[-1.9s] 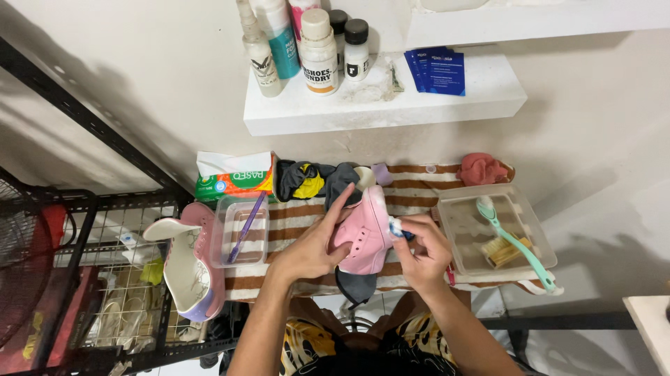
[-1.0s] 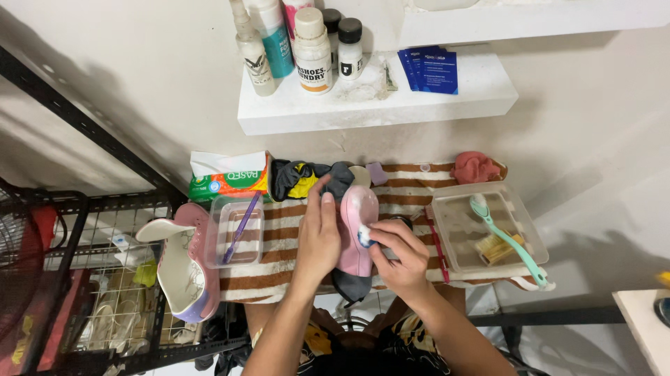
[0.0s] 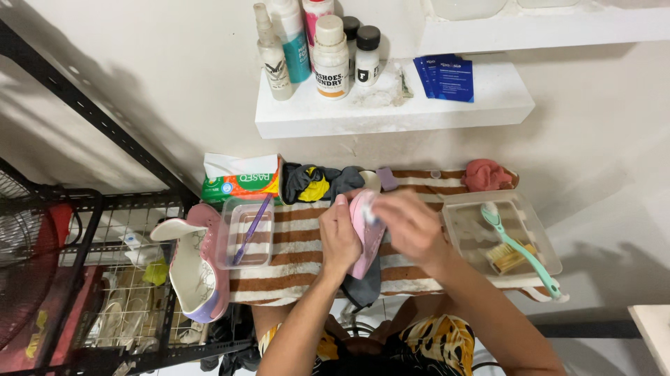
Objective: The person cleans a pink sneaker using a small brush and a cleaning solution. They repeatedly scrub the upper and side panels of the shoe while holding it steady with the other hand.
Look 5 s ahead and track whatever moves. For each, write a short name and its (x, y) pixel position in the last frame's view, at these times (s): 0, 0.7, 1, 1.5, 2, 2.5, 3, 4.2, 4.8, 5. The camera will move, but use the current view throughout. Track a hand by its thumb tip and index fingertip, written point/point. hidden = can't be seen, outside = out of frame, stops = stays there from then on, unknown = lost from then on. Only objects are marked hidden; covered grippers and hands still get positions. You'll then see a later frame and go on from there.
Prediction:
small blue brush with white bristles: (372, 215) (378, 209) (373, 219) (383, 206) (384, 202) (383, 206) (379, 223) (389, 211) (382, 233) (385, 226)
left hand: (338, 198)/(368, 192) (348, 194)/(375, 202) (348, 197)/(374, 200) (349, 193)/(377, 201) (351, 198)/(378, 198) (348, 202)/(377, 199) (351, 206)/(378, 200) (353, 209)/(380, 201) (351, 214)/(380, 205) (351, 214)/(380, 207)
right hand: (378, 210)/(368, 209) (390, 208)/(377, 204) (383, 224)/(369, 217) (394, 202)/(381, 203) (402, 197)/(383, 196) (396, 201)/(381, 204) (388, 217)/(370, 221) (401, 204)/(384, 208) (389, 225)/(372, 231) (391, 221)/(377, 222)

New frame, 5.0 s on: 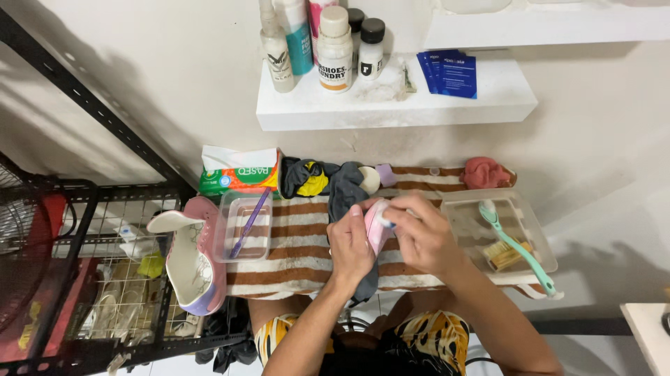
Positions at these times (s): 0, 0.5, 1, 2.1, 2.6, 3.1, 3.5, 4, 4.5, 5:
small blue brush with white bristles: (386, 221) (385, 229) (397, 210) (390, 223) (390, 219) (381, 240) (399, 208) (390, 219) (392, 214) (394, 230)
left hand: (352, 209)/(381, 202) (357, 211)/(383, 202) (358, 211)/(386, 203) (354, 208)/(382, 201) (352, 207)/(382, 201) (354, 208)/(382, 201) (347, 209)/(377, 201) (355, 206)/(384, 200) (365, 209)/(389, 204) (365, 215)/(394, 212)
right hand: (393, 216)/(379, 217) (390, 224)/(379, 227) (405, 204)/(396, 207) (400, 217)/(389, 220) (406, 214)/(389, 219) (385, 229)/(375, 235) (403, 202)/(394, 201) (400, 210)/(384, 214) (404, 202)/(388, 208) (402, 217)/(382, 226)

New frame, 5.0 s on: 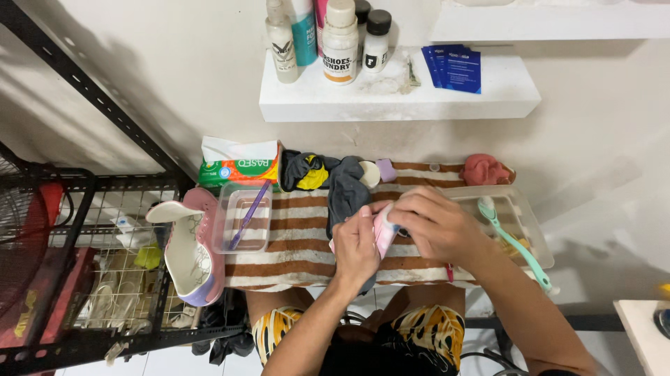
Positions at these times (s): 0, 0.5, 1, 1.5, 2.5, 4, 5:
pink sneaker: (382, 231) (382, 226) (382, 226) (382, 227) (374, 228) (373, 220) (376, 222)
small blue brush with white bristles: (394, 223) (394, 225) (397, 213) (401, 211) (392, 234) (388, 238) (396, 231)
left hand: (365, 209)/(393, 206) (361, 208)/(391, 200) (360, 209)/(387, 202) (360, 209)/(388, 203) (350, 241)/(380, 219) (353, 226)/(377, 208) (355, 226)/(380, 209)
right hand: (402, 211)/(382, 220) (401, 218)/(387, 223) (403, 208)/(391, 210) (404, 207)/(396, 210) (402, 231)/(391, 234) (401, 233)/(383, 233) (409, 228)/(394, 228)

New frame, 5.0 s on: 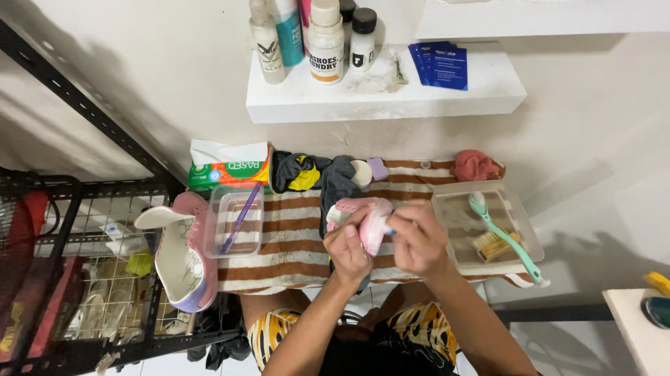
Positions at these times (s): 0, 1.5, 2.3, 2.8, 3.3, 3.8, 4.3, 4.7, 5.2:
small blue brush with white bristles: (388, 229) (385, 245) (390, 228) (398, 227) (399, 230) (400, 221) (390, 225) (390, 243) (385, 252)
left hand: (347, 225)/(372, 207) (349, 231)/(376, 214) (350, 230)/(376, 214) (350, 239)/(377, 219) (351, 245)/(377, 225) (351, 247)/(376, 226) (350, 246)/(378, 224) (352, 235)/(377, 216) (353, 233)/(377, 216)
right hand: (401, 226)/(387, 226) (395, 239)/(381, 240) (397, 225)/(386, 225) (399, 222)/(390, 221) (400, 228)/(393, 225) (405, 217)/(395, 215) (405, 219)/(386, 221) (405, 231)/(390, 236) (388, 246)/(380, 252)

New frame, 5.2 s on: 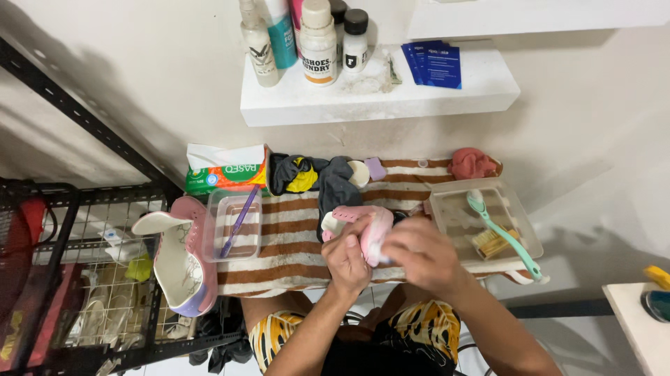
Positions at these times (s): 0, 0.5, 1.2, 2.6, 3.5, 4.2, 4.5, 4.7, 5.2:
pink sneaker: (368, 228) (373, 217) (370, 218) (378, 220) (375, 216) stops
small blue brush with white bristles: (383, 254) (376, 239) (378, 231) (394, 206) (379, 237) (399, 204) (390, 224) (392, 220) (384, 233)
left hand: (351, 236)/(375, 218) (359, 211)/(382, 199) (372, 207)/(390, 213) (367, 207)/(389, 200) (362, 196)/(384, 205) (362, 196)/(384, 211) (361, 195)/(381, 217) (363, 196)/(384, 215) (354, 200)/(381, 205)
right hand: (387, 248)/(379, 254) (384, 250)/(374, 249) (388, 238)/(377, 236) (410, 209)/(391, 205) (392, 239)/(382, 237) (405, 199)/(394, 201) (396, 217)/(385, 220) (397, 213)/(383, 215) (390, 221)/(379, 227)

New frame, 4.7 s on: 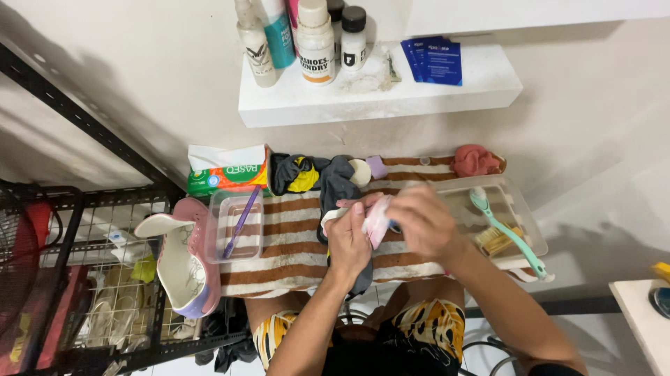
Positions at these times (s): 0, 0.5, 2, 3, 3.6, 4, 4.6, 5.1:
pink sneaker: (373, 220) (371, 218) (348, 223) (349, 234) stops
small blue brush with white bristles: (390, 220) (383, 233) (423, 190) (460, 211) (445, 198) (395, 219) (395, 221) (400, 223)
left hand: (360, 197)/(382, 215) (352, 201)/(379, 205) (352, 197)/(340, 181) (354, 188)/(344, 189) stops
right hand: (395, 213)/(382, 215) (389, 221)/(378, 228) (420, 195)/(419, 184) (464, 214)/(459, 208) (444, 201)/(439, 192) (397, 217)/(391, 211) (396, 222)/(395, 222) (404, 234)/(405, 228)

